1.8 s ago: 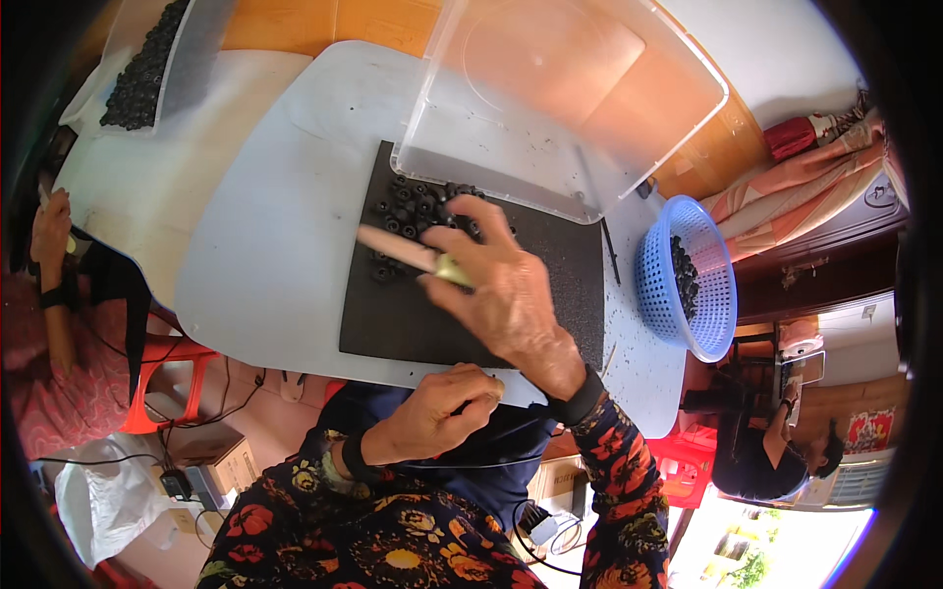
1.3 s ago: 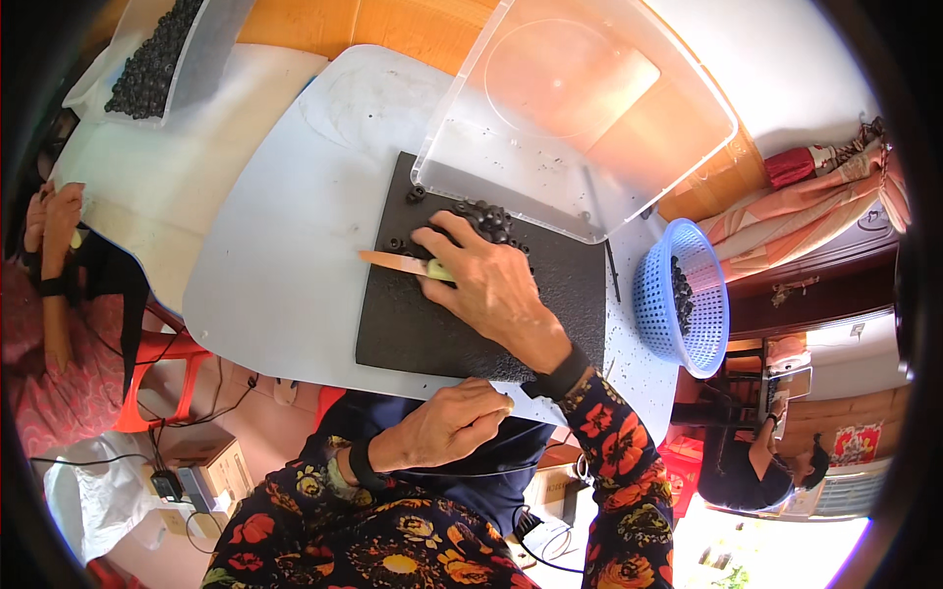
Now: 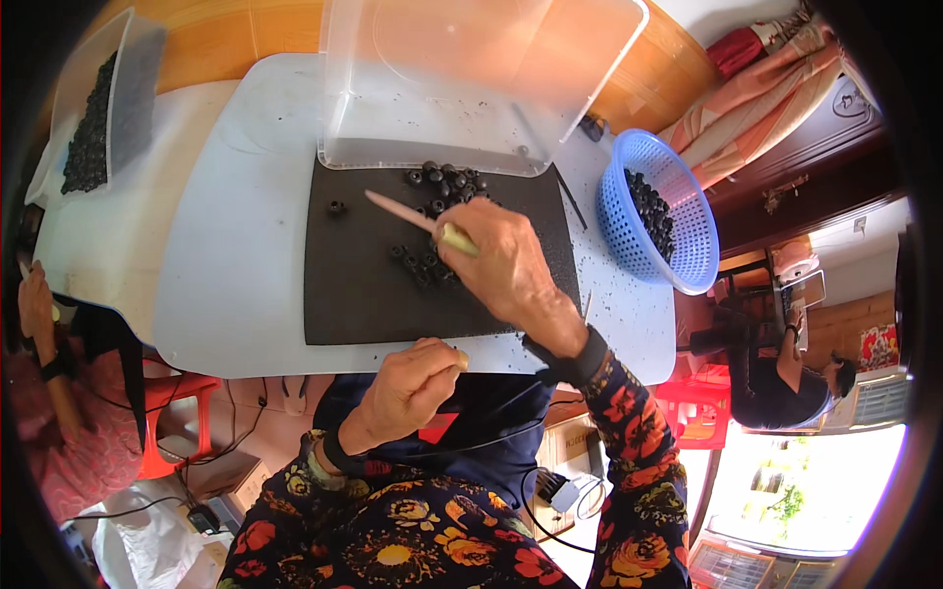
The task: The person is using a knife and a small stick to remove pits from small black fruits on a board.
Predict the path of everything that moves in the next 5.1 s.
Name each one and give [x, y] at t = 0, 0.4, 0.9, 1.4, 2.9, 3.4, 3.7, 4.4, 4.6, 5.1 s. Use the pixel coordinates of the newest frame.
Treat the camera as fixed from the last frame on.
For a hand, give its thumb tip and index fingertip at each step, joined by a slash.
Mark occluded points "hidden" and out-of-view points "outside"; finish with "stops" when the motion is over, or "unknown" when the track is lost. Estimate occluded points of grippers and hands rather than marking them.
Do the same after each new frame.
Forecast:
small knife with pale green handle: [423, 222] [392, 279] [496, 290] [555, 324] [555, 332] [550, 344] [523, 363] [497, 366] [497, 365] [543, 343]
small black fruit: hidden hidden [455, 327] [489, 342] [516, 346] [510, 356] [504, 355] [505, 358] [511, 361] [523, 386]
left hand: [453, 373]/[460, 365] [442, 368]/[451, 367] [438, 329]/[444, 314] [483, 352]/[484, 329] [512, 356]/[514, 330] [504, 361]/[512, 367] [507, 361]/[506, 366] [507, 370]/[506, 364] [509, 372]/[510, 361] [520, 401]/[531, 382]
right hand: [443, 246]/[451, 231] [424, 298]/[427, 273] [464, 342]/[464, 318] [505, 351]/[506, 329] [517, 357]/[529, 342] [521, 367]/[527, 349] [523, 378]/[533, 382] [499, 383]/[518, 376] [498, 384]/[519, 378] [530, 362]/[534, 376]

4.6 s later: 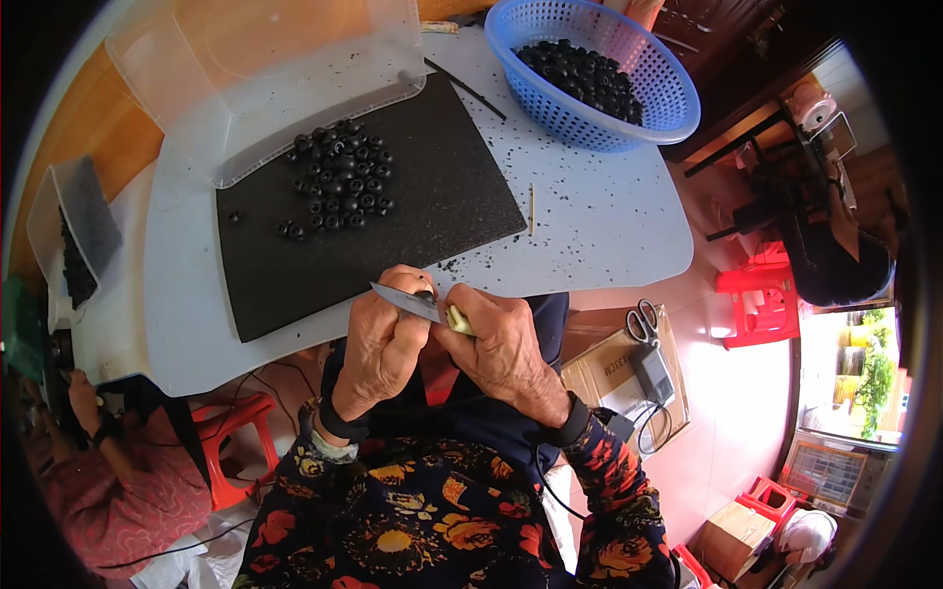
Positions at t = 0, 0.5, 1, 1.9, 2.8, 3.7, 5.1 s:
small knife with pale green handle: [423, 308] [472, 267] [426, 309] [484, 287] [456, 261] [381, 188] [475, 244]
small black fruit: [424, 299] [433, 325] [430, 301] [401, 331] hidden hidden hidden
left hand: [421, 312]/[429, 299] [435, 344]/[445, 318] [423, 320]/[431, 291] [404, 348]/[423, 332] [452, 317]/[442, 298] [384, 264]/[399, 261] [423, 282]/[443, 289]
right hand: [432, 329]/[455, 315] [462, 293]/[477, 308] [434, 330]/[456, 333] [461, 317]/[461, 332] [447, 299]/[456, 281] [393, 213]/[410, 196] [444, 276]/[433, 263]

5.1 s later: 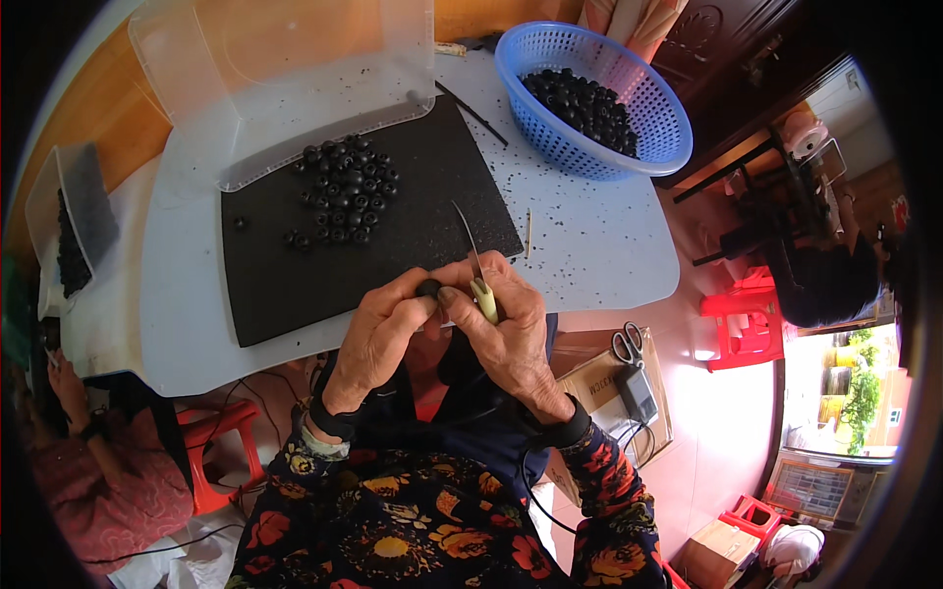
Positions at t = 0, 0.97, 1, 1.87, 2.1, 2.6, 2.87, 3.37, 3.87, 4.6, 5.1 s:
small knife with pale green handle: [477, 265] [441, 311] [439, 312] [440, 317] [442, 319] [443, 318] [444, 319] [452, 279] [508, 245] [432, 310] [431, 312]
small black fruit: [429, 290] [434, 301] [434, 301] [434, 307] [435, 309] [436, 309] [436, 309] [449, 369] [440, 336] [433, 304] [434, 305]
left hand: [425, 298]/[443, 306] [429, 312]/[442, 310] [429, 312]/[442, 310] [432, 319]/[447, 323] [431, 321]/[446, 332] [430, 317]/[444, 333] [433, 319]/[443, 333] [446, 367]/[454, 368] [437, 350]/[445, 346] [429, 316]/[437, 313] [432, 318]/[437, 319]
right hand: [447, 294]/[437, 281] [451, 334]/[470, 326] [450, 334]/[470, 325] [452, 335]/[464, 316] [456, 334]/[466, 316] [458, 332]/[475, 321] [457, 333]/[473, 321] [457, 311]/[475, 303] [485, 271]/[494, 287] [442, 338]/[460, 320] [442, 336]/[459, 319]

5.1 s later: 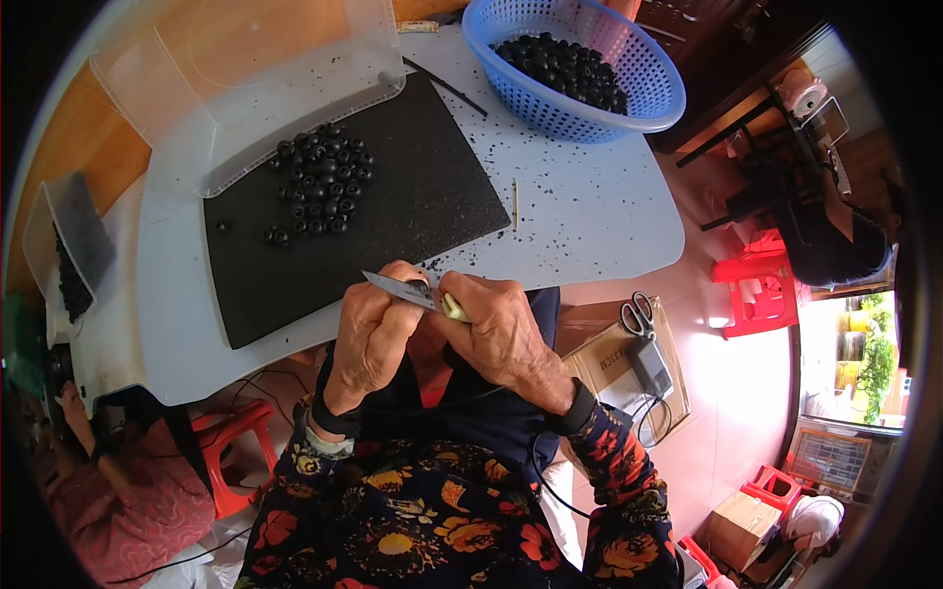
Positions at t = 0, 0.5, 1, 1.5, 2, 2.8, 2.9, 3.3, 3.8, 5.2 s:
small knife with pale green handle: [417, 296] [458, 249] [483, 258] [470, 237] [542, 110] [329, 230] [351, 210] [380, 215] [444, 227] [452, 243]
small black fruit: [417, 289] [420, 314] [411, 299] [420, 294] hidden hidden hidden hidden hidden hidden
small black fruit: hidden hidden hidden hidden hidden hidden hidden [370, 253] [391, 269] [412, 320]
left hand: [416, 303]/[423, 303] [426, 322]/[434, 314] [409, 311]/[428, 307] [415, 304]/[430, 304] [417, 277]/[436, 281] [334, 277]/[354, 278] [337, 275]/[353, 273] [372, 259]/[392, 251] [391, 275]/[413, 275] [409, 338]/[425, 320]
right hand: [430, 320]/[447, 302] [453, 277]/[465, 286] [456, 285]/[456, 295] [430, 285]/[424, 280] [495, 150]/[517, 142] [353, 239]/[357, 225] [357, 237]/[359, 221] [368, 258]/[365, 248] [408, 258]/[409, 264] [447, 269]/[466, 273]

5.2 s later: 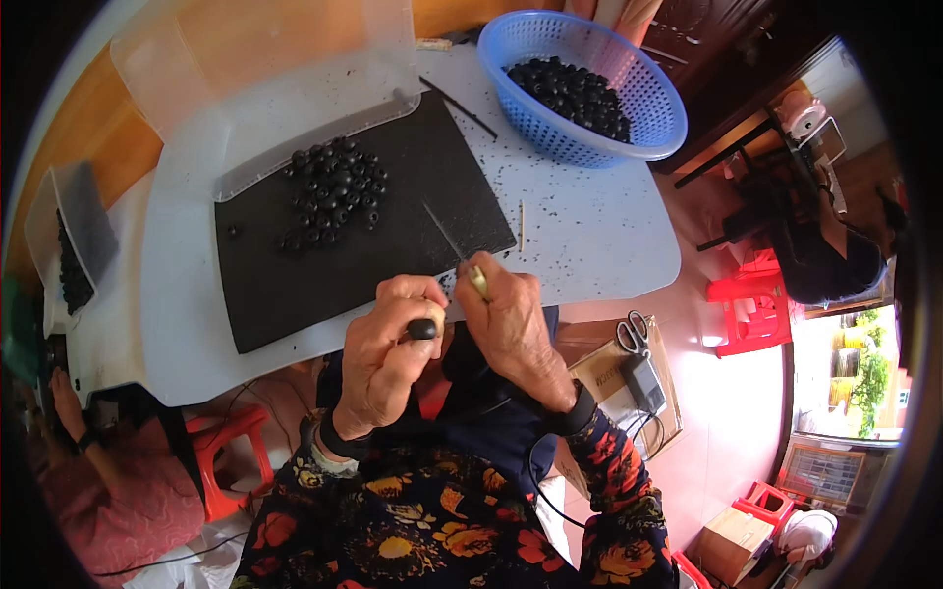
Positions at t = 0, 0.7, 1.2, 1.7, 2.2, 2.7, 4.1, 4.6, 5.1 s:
small knife with pale green handle: [460, 255] [439, 263] [518, 128] [359, 190] [413, 210] [478, 227] [479, 237] [463, 255] [432, 281]
small black fruit: [421, 328] [431, 284] hidden hidden hidden hidden hidden hidden hidden
small black fruit: hidden hidden hidden hidden [402, 253] [404, 259] [429, 303] [420, 282] [421, 279]
left hand: [418, 345]/[434, 328] [432, 297]/[435, 288] [389, 272]/[401, 262] [394, 280]/[406, 271] [399, 261]/[408, 261] [401, 264]/[422, 261] [424, 315]/[432, 293] [421, 299]/[426, 280] [419, 287]/[424, 265]
right hand: [454, 280]/[472, 284] [430, 296]/[438, 274] [482, 149]/[497, 138] [372, 217]/[384, 201] [409, 250]/[401, 249] [444, 253]/[450, 250] [468, 257]/[483, 275] [458, 283]/[463, 287] [441, 309]/[457, 302]

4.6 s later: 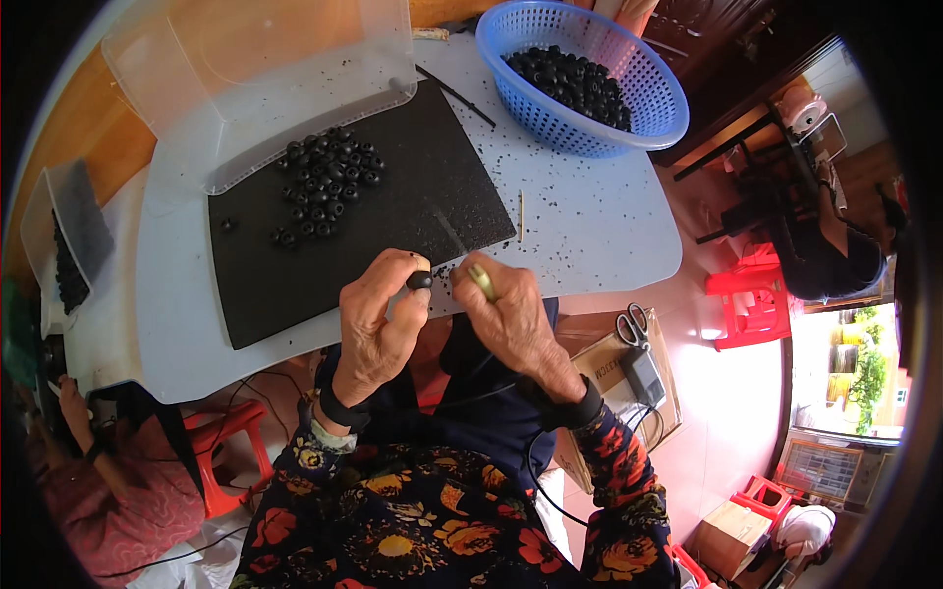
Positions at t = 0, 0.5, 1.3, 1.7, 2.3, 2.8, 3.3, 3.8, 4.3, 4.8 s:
small knife with pale green handle: [463, 252] [431, 278] [478, 243] [482, 262] [481, 270] [599, 82] [261, 242] [314, 218] [431, 249] [466, 249]
small black fruit: [418, 280] [420, 276] [427, 305] [430, 301] [433, 299] hidden hidden hidden hidden hidden
small black fruit: hidden hidden hidden hidden hidden hidden hidden [310, 245] [387, 267] [410, 273]
left hand: [420, 296]/[425, 277] [417, 285]/[423, 262] [430, 317]/[438, 295] [427, 315]/[436, 287] [431, 314]/[434, 283] [382, 267]/[383, 241] [322, 328]/[330, 299] [311, 273]/[333, 257] [379, 286]/[396, 271] [411, 288]/[404, 264]
right hand: [457, 280]/[463, 284] [440, 307]/[456, 300] [464, 272]/[471, 288] [445, 294]/[450, 313] [446, 293]/[447, 318] [567, 91]/[565, 132] [285, 248]/[276, 235] [310, 261]/[303, 236] [398, 271]/[388, 255] [420, 287]/[417, 266]

